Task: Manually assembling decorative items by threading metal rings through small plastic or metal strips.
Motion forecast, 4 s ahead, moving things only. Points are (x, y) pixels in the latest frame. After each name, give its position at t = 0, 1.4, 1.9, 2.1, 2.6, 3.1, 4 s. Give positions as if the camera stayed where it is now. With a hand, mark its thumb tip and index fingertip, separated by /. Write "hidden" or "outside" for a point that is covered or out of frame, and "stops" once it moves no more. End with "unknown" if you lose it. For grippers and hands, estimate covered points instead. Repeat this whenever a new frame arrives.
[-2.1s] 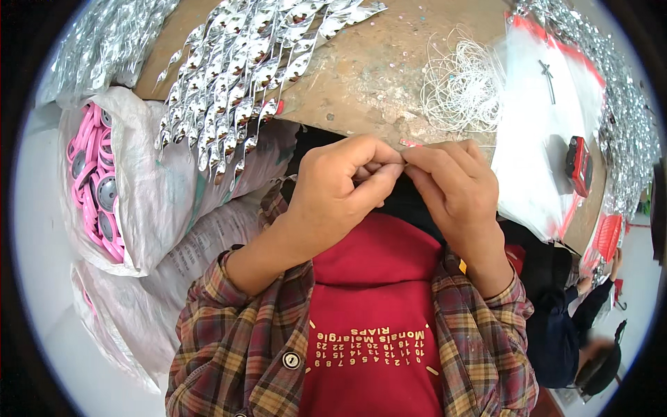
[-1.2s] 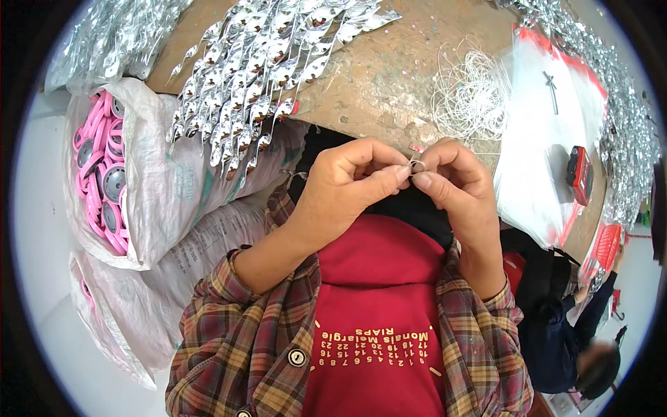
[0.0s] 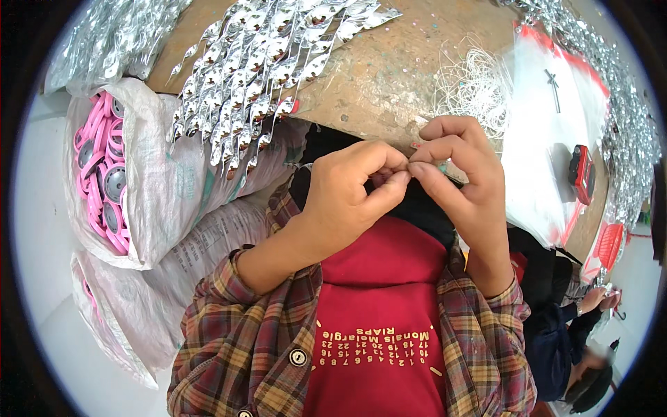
twisted silver strip: (297, 166) (295, 165) (293, 163) (331, 168) (416, 182) outside hidden
left hand: (397, 175)/(400, 168) (401, 174)/(402, 170) (395, 172)/(398, 168) (392, 165)/(398, 165) (393, 198)/(410, 174) outside (277, 93)/(274, 62)
right hand: (422, 172)/(423, 158) (431, 172)/(435, 167) (465, 149)/(451, 148) (439, 152)/(434, 149) (590, 133)/(586, 122) (550, 133)/(547, 114) (522, 12)/(522, 9)

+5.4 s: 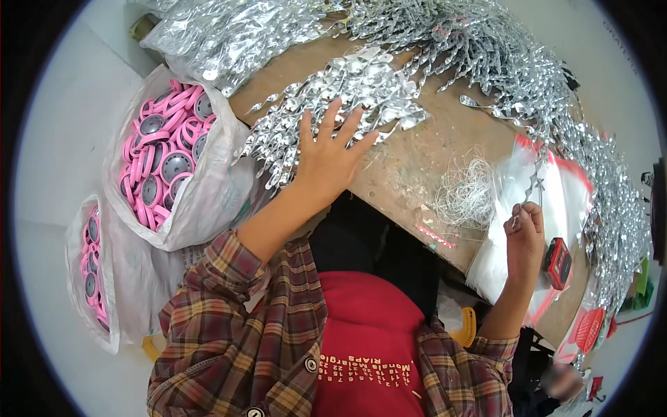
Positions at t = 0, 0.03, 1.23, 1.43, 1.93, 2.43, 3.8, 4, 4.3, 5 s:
twisted silver strip: (539, 167) (538, 166) (441, 190) (391, 217) (400, 189) (425, 215) (423, 222) (423, 220) (424, 221) (395, 217)
bunch of twisted silver strips: (333, 109) (331, 107) (327, 125) stops
left hand: (357, 154)/(373, 136) (356, 150)/(371, 132) (405, 213)/(402, 159) (355, 154)/(374, 147) (388, 205)/(388, 205) (410, 229)/(418, 215) (409, 240)/(419, 217) (409, 239)/(419, 217) (408, 240)/(418, 216) (424, 222)/(426, 225)
right hand: (525, 213)/(527, 207) (523, 213)/(526, 207) (480, 284)/(480, 278) (441, 291)/(440, 291) (453, 238)/(457, 234) (453, 235)/(451, 232) (445, 233)/(450, 210) (444, 234)/(448, 210) (445, 232)/(450, 209) (436, 238)/(434, 230)

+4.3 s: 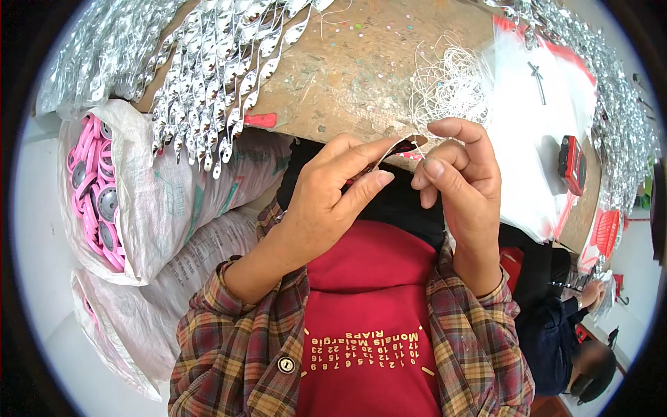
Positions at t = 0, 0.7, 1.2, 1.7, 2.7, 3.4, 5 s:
twisted silver strip: (400, 147) (355, 157) (374, 173) (346, 187) (362, 182) (285, 184) (280, 179)
short white string: (420, 152) (410, 168) (426, 157) (413, 161) (412, 175) hidden hidden
left hand: (385, 179)/(391, 141) (398, 154)/(404, 155) (386, 183)/(408, 157) (344, 200)/(373, 172) (393, 186)/(393, 177) (382, 178)/(383, 170) (382, 172)/(390, 171)
right hand: (433, 158)/(432, 122) (423, 170)/(417, 158) (452, 142)/(443, 141) (458, 139)/(450, 141) (430, 161)/(424, 161) (409, 172)/(406, 164) (407, 178)/(408, 166)

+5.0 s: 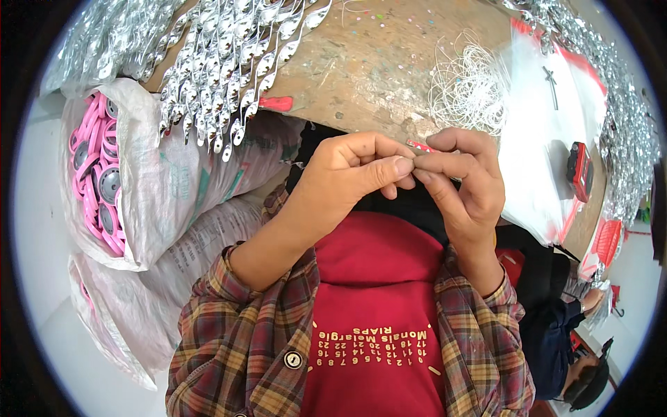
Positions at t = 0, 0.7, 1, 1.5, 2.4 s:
twisted silver strip: (296, 164) (295, 164) (296, 161) (303, 91) outside
short white string: hidden (414, 172) (428, 160) (404, 155) hidden
left hand: (403, 163)/(409, 163) (404, 167)/(407, 163) (402, 171)/(407, 164) (390, 169)/(398, 167) (298, 14)/outside
right hand: (426, 170)/(429, 159) (428, 168)/(428, 160) (450, 158)/(450, 153) (416, 165)/(414, 165) (531, 68)/(527, 54)

